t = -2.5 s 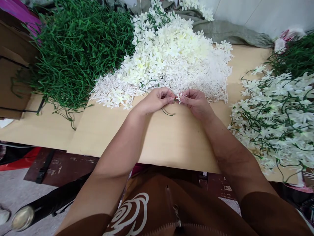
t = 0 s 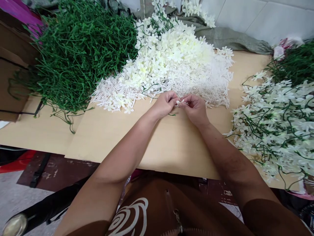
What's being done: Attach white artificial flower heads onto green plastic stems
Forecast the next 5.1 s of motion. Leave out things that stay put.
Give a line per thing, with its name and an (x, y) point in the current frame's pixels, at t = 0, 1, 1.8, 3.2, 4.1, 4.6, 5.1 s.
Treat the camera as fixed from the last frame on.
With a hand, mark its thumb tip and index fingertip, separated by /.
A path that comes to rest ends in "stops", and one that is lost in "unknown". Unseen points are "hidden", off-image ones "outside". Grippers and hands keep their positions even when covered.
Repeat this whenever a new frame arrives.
green plastic stem: (172, 113) (174, 94) (167, 120) (164, 119) stops
white flower head: (180, 103) (192, 108) (184, 118) (180, 116) stops
white flower head: hidden hidden hidden (165, 88) (169, 95) stops
left hand: (180, 101)/(176, 103) (182, 90)/(181, 102) (173, 108)/(176, 113) (161, 88)/(166, 84) (164, 95)/(164, 96) stops
right hand: (176, 103)/(183, 103) (194, 105)/(197, 107) (191, 86)/(194, 87) (169, 93)/(172, 92) (171, 96)/(173, 95) (172, 96)/(174, 96) (168, 95)/(173, 98)

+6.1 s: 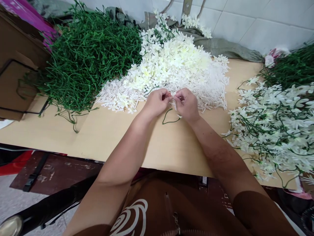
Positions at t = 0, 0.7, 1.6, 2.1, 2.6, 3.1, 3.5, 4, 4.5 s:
left hand: (171, 99)/(170, 100) (175, 97)/(174, 97) (169, 97)/(168, 98) (175, 95)/(171, 95) (176, 94)/(171, 95) (169, 95)/(167, 96) (170, 97)/(168, 99) (172, 96)/(168, 96) (172, 112)/(167, 110)
right hand: (172, 96)/(176, 99) (177, 95)/(180, 95) (172, 94)/(174, 97) (176, 95)/(179, 95) (176, 93)/(181, 95) (169, 95)/(175, 98) (169, 92)/(176, 100) (175, 93)/(177, 94) (175, 97)/(179, 97)

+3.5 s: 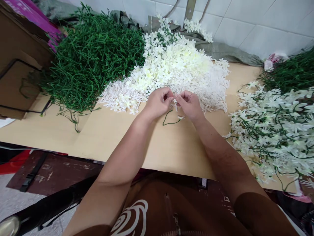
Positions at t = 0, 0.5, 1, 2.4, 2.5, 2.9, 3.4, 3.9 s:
green plastic stem: (165, 121) (165, 121) (165, 121) (165, 113) (165, 113) (166, 112) (167, 112) (168, 111)
white flower head: (181, 118) (181, 118) (181, 118) (175, 117) (175, 116) (175, 113) (177, 112) (177, 112)
left hand: (172, 99)/(169, 100) (173, 98)/(170, 97) (174, 114)/(168, 111) (175, 104)/(172, 104) (175, 103)/(171, 104) (175, 101)/(171, 102) (177, 101)/(172, 103) (182, 102)/(172, 103)
right hand: (171, 94)/(178, 101) (177, 95)/(179, 96) (177, 99)/(180, 99) (175, 101)/(179, 102) stops

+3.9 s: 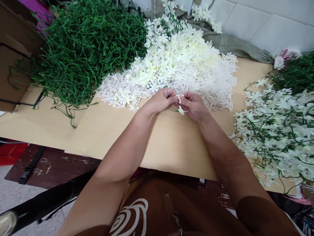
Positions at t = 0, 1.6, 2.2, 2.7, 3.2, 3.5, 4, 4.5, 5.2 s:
white flower head: (180, 98) (179, 98) (286, 82) hidden hidden hidden hidden hidden hidden
white flower head: hidden hidden hidden hidden (182, 76) (174, 91) (170, 88) (170, 89) (174, 92)
left hand: (186, 99)/(175, 100) (184, 99)/(175, 103) (182, 93)/(181, 101) (182, 97)/(182, 104) (183, 97)/(181, 102) (180, 81)/(178, 91) (172, 89)/(173, 85) (166, 89)/(170, 87) (171, 90)/(171, 90)
right hand: (179, 97)/(181, 100) (178, 99)/(182, 101) (245, 88)/(258, 92) (227, 85)/(227, 86) (183, 75)/(179, 76) (180, 89)/(178, 95) (181, 100)/(176, 98) (179, 96)/(179, 96) (180, 94)/(179, 97)

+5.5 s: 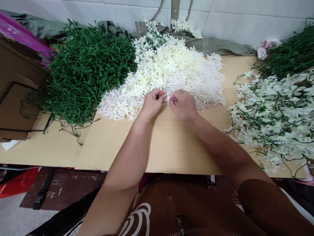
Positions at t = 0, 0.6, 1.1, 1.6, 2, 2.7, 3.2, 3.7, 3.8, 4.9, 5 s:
white flower head: (167, 98) (167, 98) (166, 97) (169, 97) (170, 97) (171, 96) (171, 97) (173, 99) stops
green plastic stem: hidden hidden hidden hidden hidden hidden hidden hidden hidden outside (62, 5)
left hand: (166, 96)/(166, 97) (167, 97)/(167, 97) (170, 95)/(166, 93) (173, 94)/(168, 92) (172, 93)/(167, 92) (170, 96)/(167, 98) (142, 83)/(142, 83) (124, 68)/(121, 63) (125, 71)/(123, 68) outside outside
right hand: (172, 100)/(170, 102) (170, 100)/(169, 102) (169, 98)/(169, 100) (168, 98)/(170, 100) (167, 96)/(173, 98) (170, 96)/(174, 97) stops

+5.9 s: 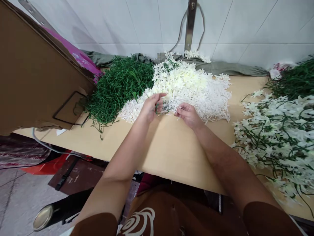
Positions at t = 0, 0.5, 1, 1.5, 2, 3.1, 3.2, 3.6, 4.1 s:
green plastic stem: (156, 107) (166, 116) (166, 119) (166, 120) (166, 120) (168, 123) (168, 123) (171, 109) (167, 113)
left hand: (163, 92)/(166, 96) (174, 112)/(169, 116) (175, 114)/(169, 120) (175, 116)/(173, 119) (175, 113)/(170, 120) (177, 115)/(170, 120) (177, 115)/(170, 121) (171, 104)/(174, 111) (164, 103)/(164, 108)
right hand: (176, 109)/(179, 108) (175, 111)/(177, 111) (173, 112)/(177, 113) (171, 114)/(176, 113) (172, 115)/(176, 115) (170, 118)/(176, 116) (169, 118)/(176, 116) (176, 107)/(182, 107) (180, 107)/(185, 110)

